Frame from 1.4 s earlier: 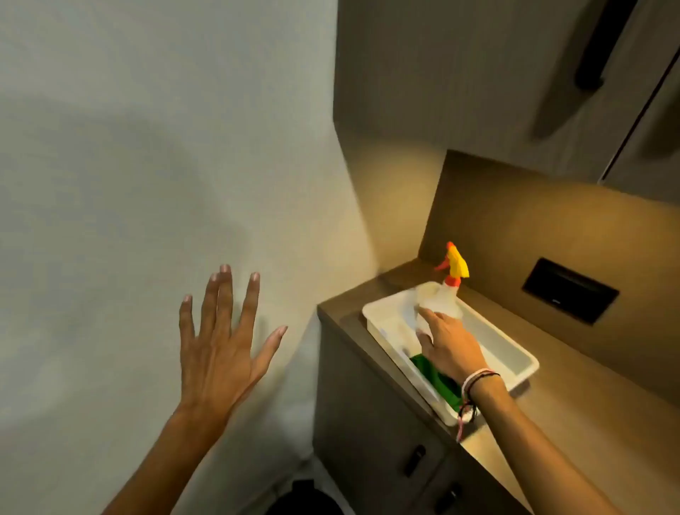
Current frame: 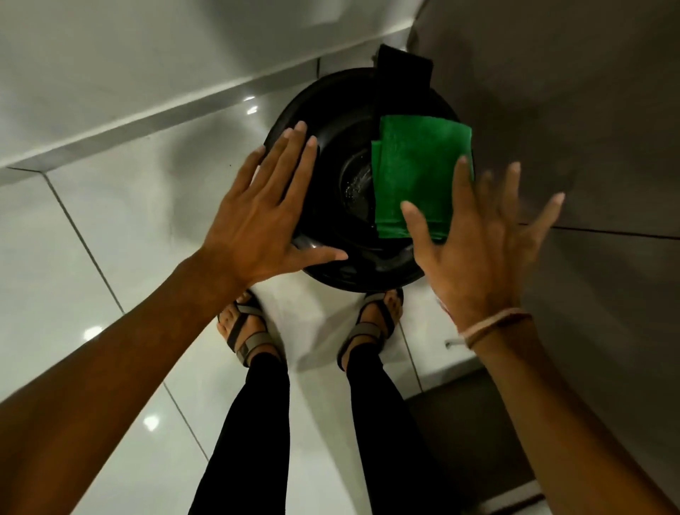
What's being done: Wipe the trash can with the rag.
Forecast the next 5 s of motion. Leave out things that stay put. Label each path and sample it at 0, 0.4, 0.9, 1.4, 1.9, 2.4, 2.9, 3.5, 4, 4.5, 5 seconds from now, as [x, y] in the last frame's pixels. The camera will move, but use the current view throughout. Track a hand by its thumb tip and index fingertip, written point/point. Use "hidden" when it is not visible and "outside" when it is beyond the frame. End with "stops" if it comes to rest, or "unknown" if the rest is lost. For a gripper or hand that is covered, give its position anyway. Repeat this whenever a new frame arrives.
folded green rag: [422, 176] [414, 173] [421, 217] [419, 164] [385, 192] [391, 224] [365, 190] [370, 135] [332, 234] [332, 203] [336, 178]
left hand: [347, 252]/[306, 142] [353, 243]/[303, 124] [353, 244]/[300, 122] [360, 249]/[306, 124] [362, 248]/[310, 121] [360, 250]/[311, 124] [328, 248]/[285, 139] [399, 134]/[420, 98] [343, 227]/[311, 197] [354, 187]/[333, 143] [322, 142]/[309, 98]
right hand: [410, 203]/[467, 171] [392, 160]/[426, 108] [395, 216]/[410, 170] [391, 152]/[405, 107] [354, 203]/[348, 158] [362, 237]/[352, 195] [412, 176]/[416, 136] [423, 161]/[431, 120] [424, 156]/[438, 113] [426, 159]/[439, 119] [426, 155]/[439, 113]

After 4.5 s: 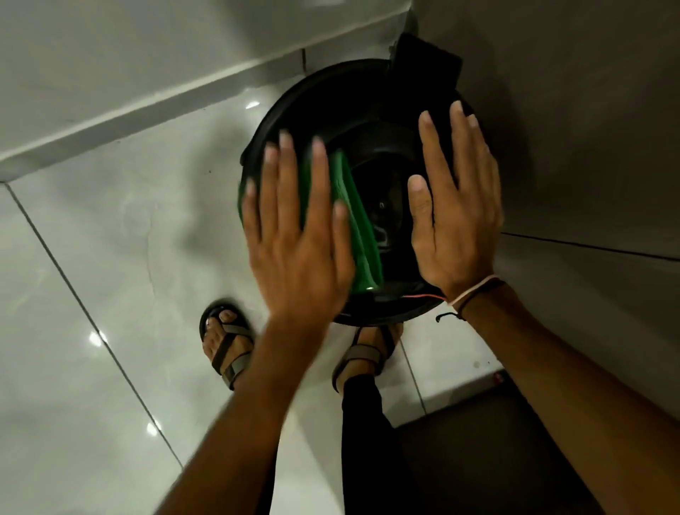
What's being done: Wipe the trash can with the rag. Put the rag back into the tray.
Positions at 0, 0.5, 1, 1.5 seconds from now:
folded green rag: [311, 221] [315, 190] hidden hidden
left hand: [333, 203]/[307, 149] [291, 149]/[277, 94] unknown

